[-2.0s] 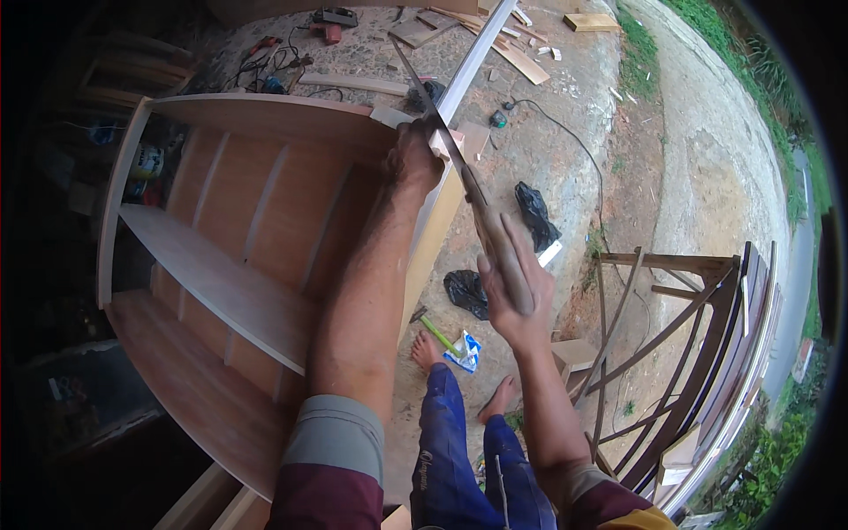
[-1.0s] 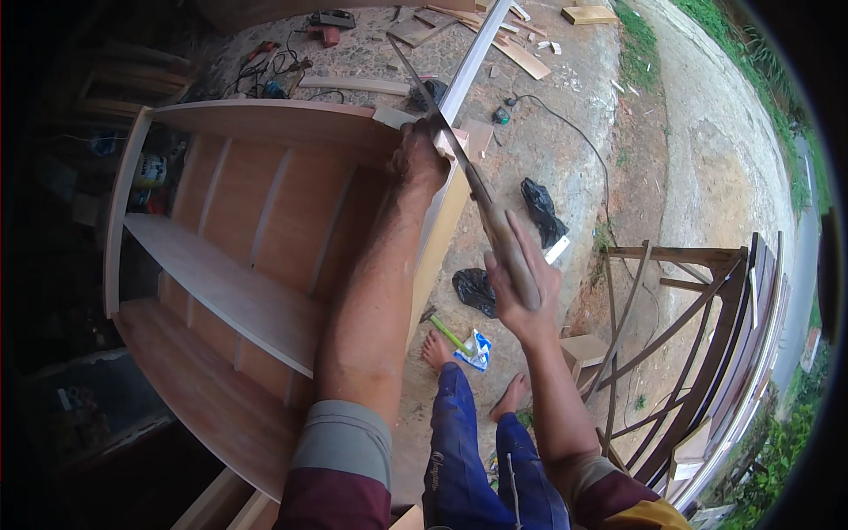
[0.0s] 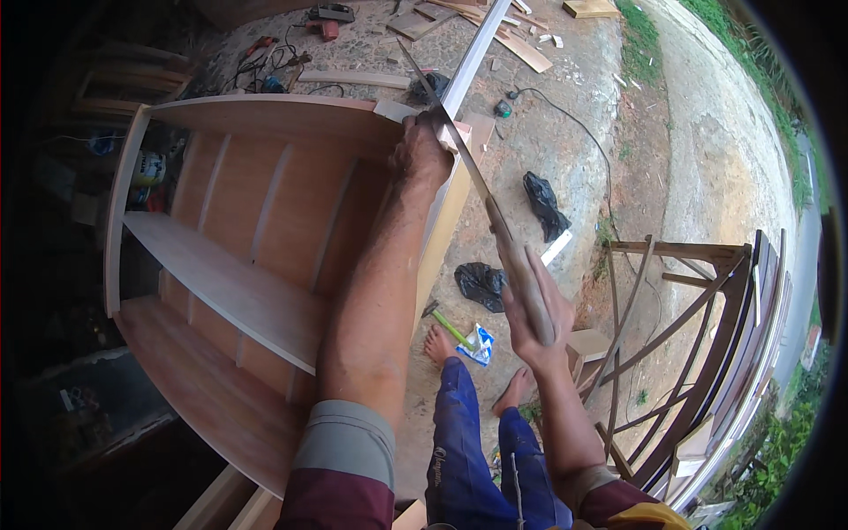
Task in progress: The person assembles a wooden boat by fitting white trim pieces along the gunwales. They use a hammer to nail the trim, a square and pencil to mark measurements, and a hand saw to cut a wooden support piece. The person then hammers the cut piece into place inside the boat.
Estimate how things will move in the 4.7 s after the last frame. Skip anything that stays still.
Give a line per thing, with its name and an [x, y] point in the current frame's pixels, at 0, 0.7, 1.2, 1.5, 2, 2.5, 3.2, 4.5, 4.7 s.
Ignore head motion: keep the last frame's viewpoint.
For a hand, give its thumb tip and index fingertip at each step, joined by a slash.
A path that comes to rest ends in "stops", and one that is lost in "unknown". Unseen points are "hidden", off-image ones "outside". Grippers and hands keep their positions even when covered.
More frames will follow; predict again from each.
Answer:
hand saw with wooden handle: [484, 192] [466, 144] [463, 135] [494, 224] [495, 227] [497, 237] [464, 125] [505, 258] [461, 116]
right hand: [506, 292]/[528, 250] [484, 224]/[503, 182] [484, 221]/[502, 179] [513, 328]/[535, 286] [516, 332]/[535, 292] [518, 338]/[537, 302] [479, 201]/[499, 158] [526, 366]/[542, 333] [486, 219]/[504, 176]

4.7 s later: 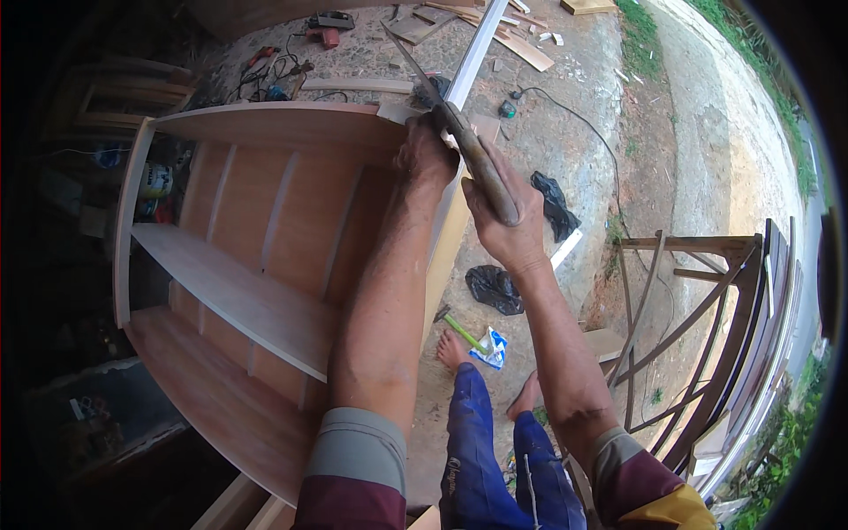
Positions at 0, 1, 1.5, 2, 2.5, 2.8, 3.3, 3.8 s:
hand saw with wooden handle: [449, 119] [445, 111] [444, 111] [444, 115] [448, 118] [508, 265] stops
left hand: [454, 139]/[438, 118] [453, 146]/[439, 120] [456, 145]/[441, 120] [451, 141]/[433, 117] [453, 139]/[436, 116] [434, 153]/[415, 127] stops
right hand: [483, 221]/[498, 176] [474, 198]/[487, 153] [474, 192]/[486, 145] [473, 197]/[487, 150] [474, 200]/[487, 153] [536, 364]/[549, 329] [537, 372]/[554, 339] [541, 381]/[552, 349]

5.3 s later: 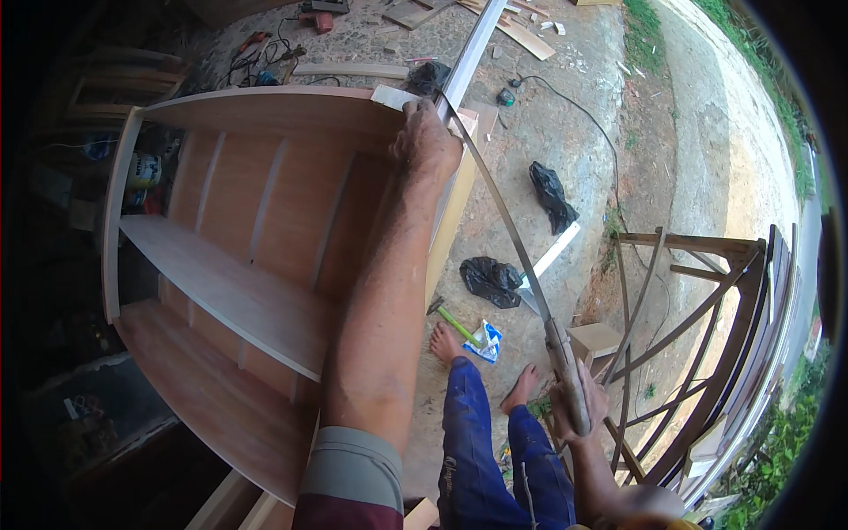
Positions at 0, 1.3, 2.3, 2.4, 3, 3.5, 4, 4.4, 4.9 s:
hand saw with wooden handle: [523, 261] [476, 117] [476, 105] [495, 196] [522, 262] [521, 257] [519, 261] [482, 154] [482, 140]
left hand: [448, 133]/[430, 110] [469, 124]/[452, 104] [470, 122]/[453, 99] [449, 126]/[429, 104] [450, 132]/[427, 109] [452, 132]/[430, 113] [447, 133]/[427, 112] [456, 124]/[439, 102] [463, 127]/[441, 105]
right hand: [549, 378]/[568, 341] [497, 196]/[512, 148] [495, 188]/[509, 138] [521, 296]/[538, 251] [551, 387]/[568, 354] [545, 377]/[563, 339] [545, 371]/[564, 339] [503, 234]/[517, 185] [504, 229]/[518, 180]

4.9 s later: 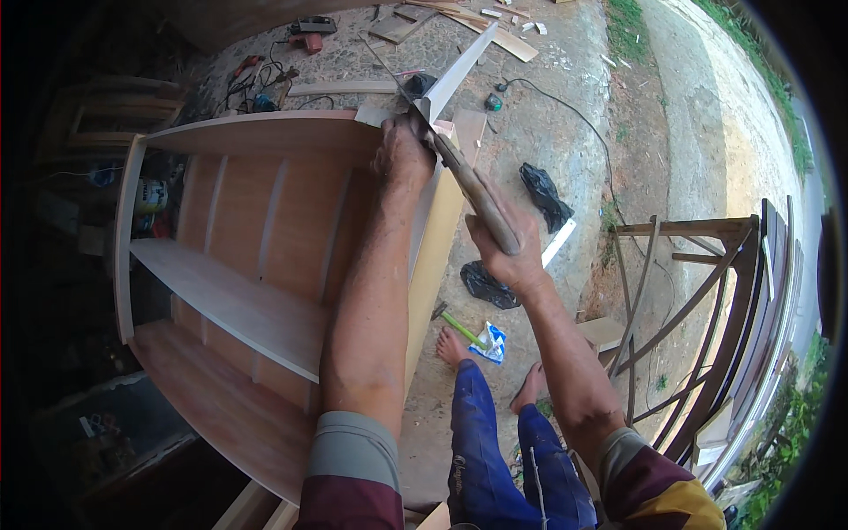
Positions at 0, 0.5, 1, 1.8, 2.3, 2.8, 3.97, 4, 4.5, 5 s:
hand saw with wooden handle: [447, 152] [452, 165] [568, 257] [556, 322] [555, 326] [547, 332] [547, 269] [546, 259] [535, 223] [558, 251]
long pale wooden trim strip: hidden hidden [395, 304] [368, 315] [369, 296] [408, 230] [372, 303] [368, 303] [365, 314] [385, 311]
left hand: [435, 141]/[413, 122] [430, 146]/[411, 125] [413, 178]/[368, 139] [387, 364]/[344, 348] [394, 259]/[366, 240] [422, 160]/[408, 160] [391, 299]/[356, 277] [389, 319]/[349, 296] [376, 376]/[340, 368] [385, 379]/[354, 368]
right hand: [477, 233]/[484, 185] [483, 243]/[493, 197] [583, 369]/[608, 334] [572, 385]/[588, 354] [568, 394]/[588, 364] [562, 401]/[584, 370] [560, 326]/[561, 295] [557, 322]/[556, 289] [524, 308]/[519, 292] [535, 342]/[536, 322]

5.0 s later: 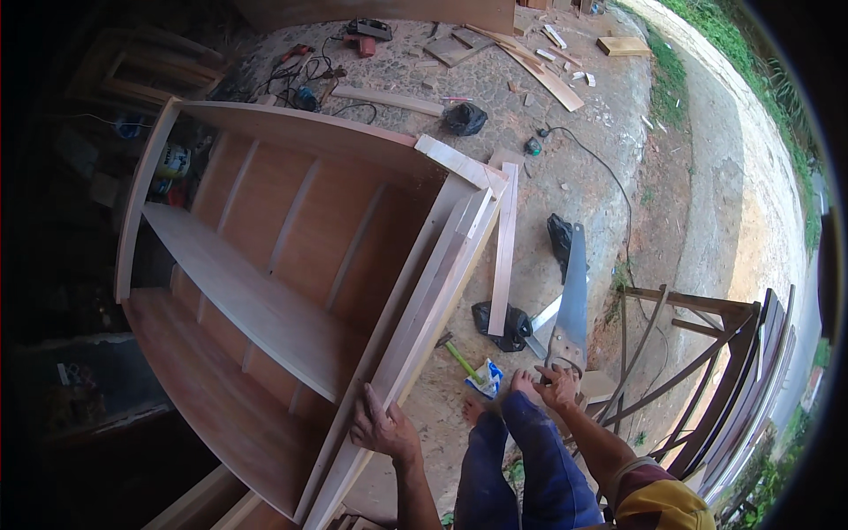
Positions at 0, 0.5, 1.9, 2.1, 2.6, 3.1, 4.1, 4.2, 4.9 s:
hand saw with wooden handle: [572, 307] [566, 290] [585, 227] stops
pale wooden trim offcut: [505, 249] [505, 249] [505, 249] [504, 255] [530, 198] [538, 207] stops
long pale wooden trim strip: [404, 338] [394, 341] [323, 278] [326, 310] [337, 341] [333, 345] [335, 336] stops
left hand: [391, 402]/[365, 388] [380, 402]/[358, 388] [346, 411]/[318, 403] [343, 410]/[314, 396] [345, 407]/[320, 392] [341, 404]/[322, 390] stops
right hand: [534, 387]/[537, 369] [532, 378]/[534, 355] [518, 301]/[517, 297] [503, 300]/[509, 298] [531, 247]/[541, 240] [494, 322]/[491, 322] [509, 320]/[512, 315] [512, 325]/[511, 320] [523, 323]/[523, 318]

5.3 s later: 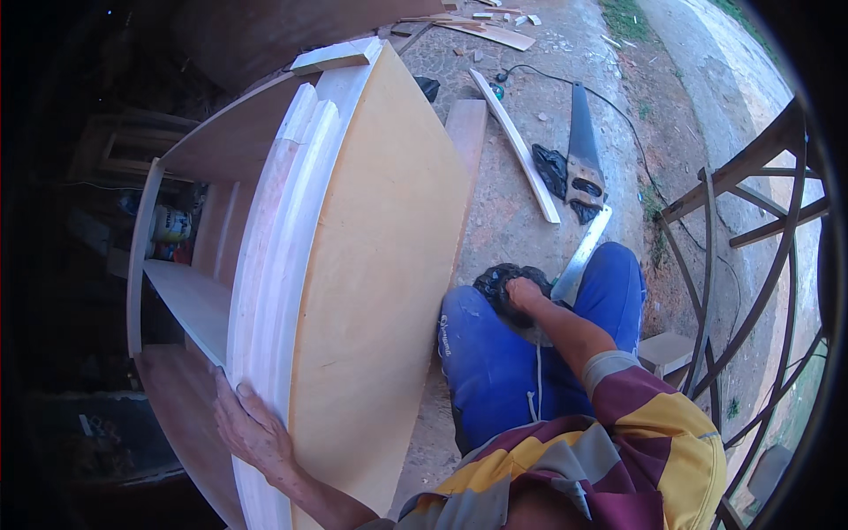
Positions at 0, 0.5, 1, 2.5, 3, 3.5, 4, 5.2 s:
long pale wooden trim strip: [245, 311] [252, 319] [249, 249] hidden [246, 300] stops
hammer with green handle: hidden hidden hidden hidden hidden [468, 348] hidden [529, 216]
small metal nails: hidden hidden hidden [482, 226] [251, 391] [220, 404] [231, 401] [289, 110]
left hand: [241, 387]/[218, 370] [244, 395]/[220, 381] [352, 387]/[330, 359] [493, 228]/[483, 225] [251, 410]/[243, 392] [216, 407]/[221, 400] [233, 406]/[238, 401] [290, 99]/[300, 98]
right hand: [510, 290]/[511, 293] [501, 299]/[504, 299] [498, 296]/[493, 291] [617, 291]/[614, 280] [566, 319]/[564, 310] [489, 303]/[488, 298] [475, 360]/[471, 352] [545, 231]/[538, 223]

